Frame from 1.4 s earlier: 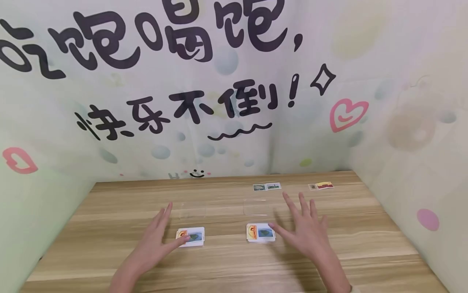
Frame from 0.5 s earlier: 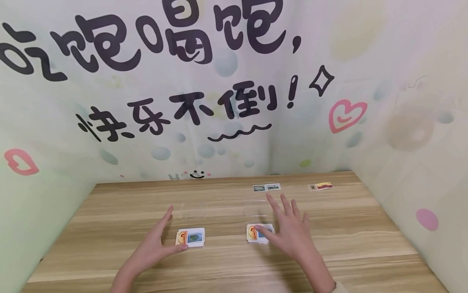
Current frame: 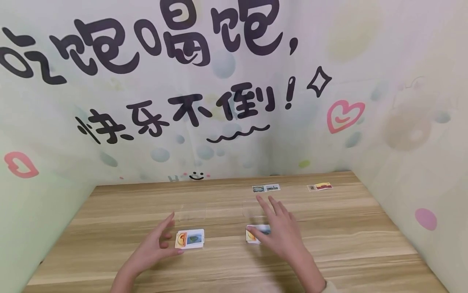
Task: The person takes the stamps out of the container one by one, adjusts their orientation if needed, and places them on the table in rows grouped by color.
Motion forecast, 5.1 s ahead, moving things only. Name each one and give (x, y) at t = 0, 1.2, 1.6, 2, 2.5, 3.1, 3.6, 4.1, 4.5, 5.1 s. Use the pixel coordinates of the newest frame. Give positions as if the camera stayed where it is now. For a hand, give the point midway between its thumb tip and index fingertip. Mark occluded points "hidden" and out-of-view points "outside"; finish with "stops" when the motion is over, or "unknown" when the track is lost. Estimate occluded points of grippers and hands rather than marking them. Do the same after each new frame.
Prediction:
right hand: (252, 211) (227, 216) (220, 218) (215, 223) (207, 230) (203, 233) stops

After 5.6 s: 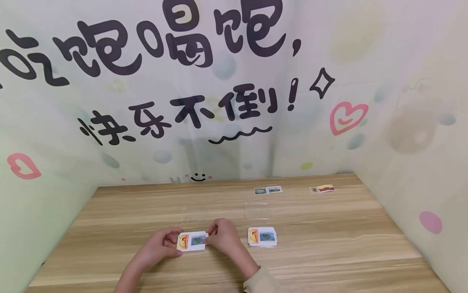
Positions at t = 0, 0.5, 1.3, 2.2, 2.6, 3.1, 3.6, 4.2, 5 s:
blue-green stamp: (199, 240) (199, 240) (202, 237) (207, 233) (207, 231) (209, 229) (210, 226) (213, 222) (216, 217)
right hand: (205, 238) (206, 236) (208, 232) (211, 228) (213, 227) (215, 225) (216, 223) (218, 219) (223, 214)

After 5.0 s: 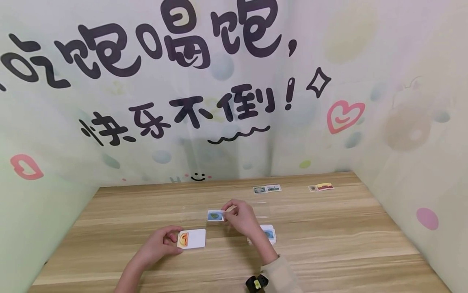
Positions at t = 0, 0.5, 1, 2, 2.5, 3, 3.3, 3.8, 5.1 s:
blue-green stamp: (216, 216) (219, 213) (222, 210) (228, 206) (229, 205) (231, 204) (233, 203) (234, 203) (239, 199)
right hand: (222, 213) (225, 211) (228, 208) (234, 204) (236, 203) (238, 202) (239, 201) (241, 200) (245, 196)

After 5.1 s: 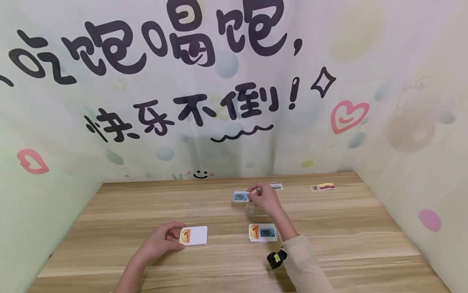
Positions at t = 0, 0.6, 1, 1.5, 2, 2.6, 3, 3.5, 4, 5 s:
blue-green stamp: (241, 197) (243, 195) (244, 193) (244, 190) (247, 190) stops
right hand: (247, 194) (250, 192) (250, 190) (251, 187) stops

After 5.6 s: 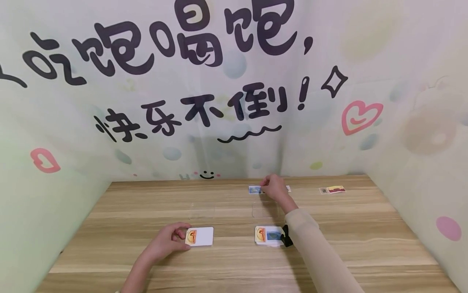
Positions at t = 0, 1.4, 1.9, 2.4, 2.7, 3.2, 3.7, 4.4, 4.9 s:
right hand: (260, 188) (261, 188) (261, 186) (261, 186) (260, 186) (259, 188) (256, 191) (251, 194) (245, 196)

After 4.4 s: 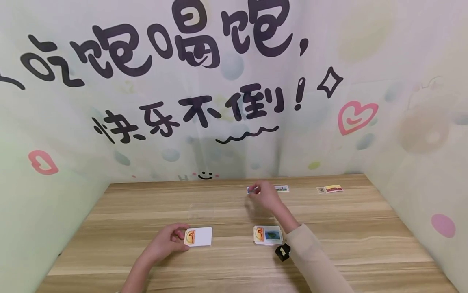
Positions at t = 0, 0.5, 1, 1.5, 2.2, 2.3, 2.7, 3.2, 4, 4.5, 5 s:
right hand: (249, 194) (243, 196) (236, 200) (231, 202) (223, 206) (222, 207) (218, 209) (211, 212) (203, 217) (199, 220) (196, 223)

